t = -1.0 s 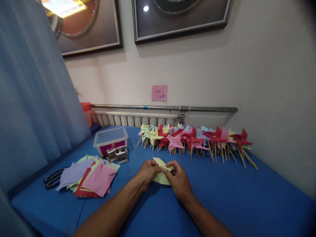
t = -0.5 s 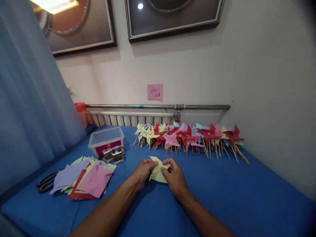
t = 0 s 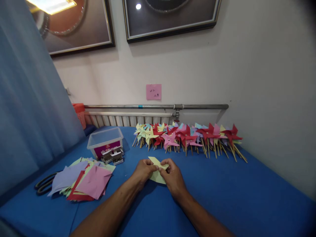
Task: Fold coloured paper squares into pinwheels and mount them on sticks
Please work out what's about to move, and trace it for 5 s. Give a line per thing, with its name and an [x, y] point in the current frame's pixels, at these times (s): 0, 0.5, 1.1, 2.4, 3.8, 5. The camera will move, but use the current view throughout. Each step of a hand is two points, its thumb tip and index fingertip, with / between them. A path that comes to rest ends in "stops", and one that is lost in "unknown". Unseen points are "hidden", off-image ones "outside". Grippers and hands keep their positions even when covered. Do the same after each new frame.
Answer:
pale yellow paper pinwheel: [158, 170] [152, 165] [152, 161] [155, 162] [158, 167] [158, 168]
left hand: [160, 167]/[154, 167] [152, 160]/[147, 161] [153, 159]/[148, 161] [155, 163]/[151, 162] [158, 167]/[156, 165] [158, 167]/[156, 167]
right hand: [159, 167]/[161, 165] [156, 176]/[153, 159] [157, 170]/[152, 165] [157, 164]/[159, 168] [155, 166]/[156, 165] [156, 167]/[159, 166]

